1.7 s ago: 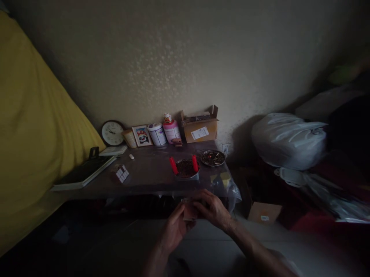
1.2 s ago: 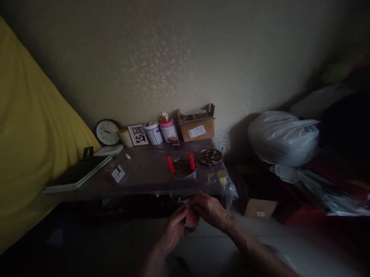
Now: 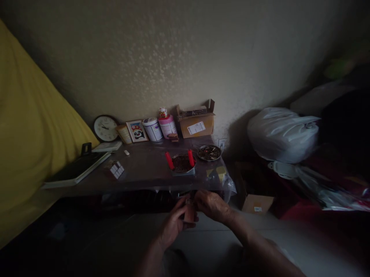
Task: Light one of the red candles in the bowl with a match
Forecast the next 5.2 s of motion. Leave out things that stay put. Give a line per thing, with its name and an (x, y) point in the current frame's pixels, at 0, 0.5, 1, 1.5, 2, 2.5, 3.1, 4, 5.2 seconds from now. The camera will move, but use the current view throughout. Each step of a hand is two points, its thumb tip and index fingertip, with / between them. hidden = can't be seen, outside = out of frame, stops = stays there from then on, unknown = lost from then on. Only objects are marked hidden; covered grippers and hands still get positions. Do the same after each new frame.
small matchbox: (190, 212) (190, 213) (182, 204) (182, 203) (186, 198) (185, 199) (183, 198) (180, 197) (177, 196)
wooden matchstick: hidden hidden hidden hidden hidden hidden (192, 190) (184, 193) (208, 170)
left hand: (187, 204)/(190, 196) (188, 206)/(192, 197) (176, 199)/(179, 191) (177, 198)/(182, 194) (181, 201)/(181, 192) (180, 200)/(182, 194) (179, 200)/(182, 195) (176, 198)/(179, 193) (173, 196)/(175, 196)
right hand: (198, 202)/(196, 203) (192, 203)/(191, 204) (188, 208)/(187, 192) (186, 214)/(183, 193) (189, 204)/(188, 195) (194, 195)/(191, 191) (197, 188)/(195, 188) (188, 193)/(184, 194) (211, 171)/(210, 173)

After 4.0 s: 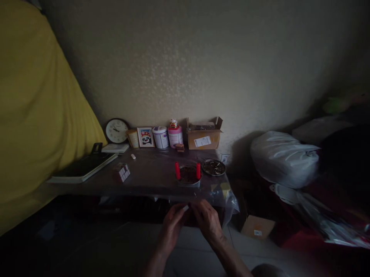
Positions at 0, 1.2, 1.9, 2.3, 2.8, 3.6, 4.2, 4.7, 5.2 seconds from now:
wooden matchstick: (191, 205) (215, 185) (213, 174) (208, 172) (205, 167) (202, 163) stops
right hand: (195, 206)/(190, 206) (219, 187)/(217, 188) (218, 177)/(216, 178) (213, 174)/(211, 175) (208, 167)/(207, 167) (205, 164)/(204, 164) stops

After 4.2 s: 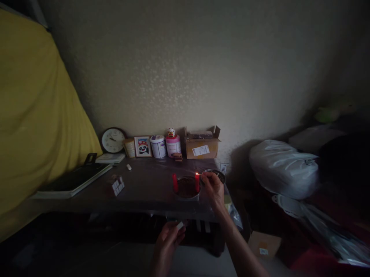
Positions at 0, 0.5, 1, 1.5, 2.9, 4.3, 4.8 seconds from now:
small matchbox: (180, 226) (180, 226) (180, 226) (180, 226) (183, 225) (187, 226) (189, 231)
wooden matchstick: (199, 175) (200, 175) (199, 175) (200, 175) (226, 185) hidden hidden
left hand: (176, 226)/(178, 224) (176, 225)/(178, 224) (177, 226)/(178, 225) (177, 225)/(178, 225) (178, 226)/(179, 226) (186, 233)/(183, 231) (189, 236)/(186, 229)
right hand: (203, 176)/(203, 176) (203, 175)/(202, 176) (203, 175)/(202, 176) (204, 175)/(204, 176) (228, 185)/(229, 185) (195, 227)/(190, 227) (191, 239)/(189, 233)

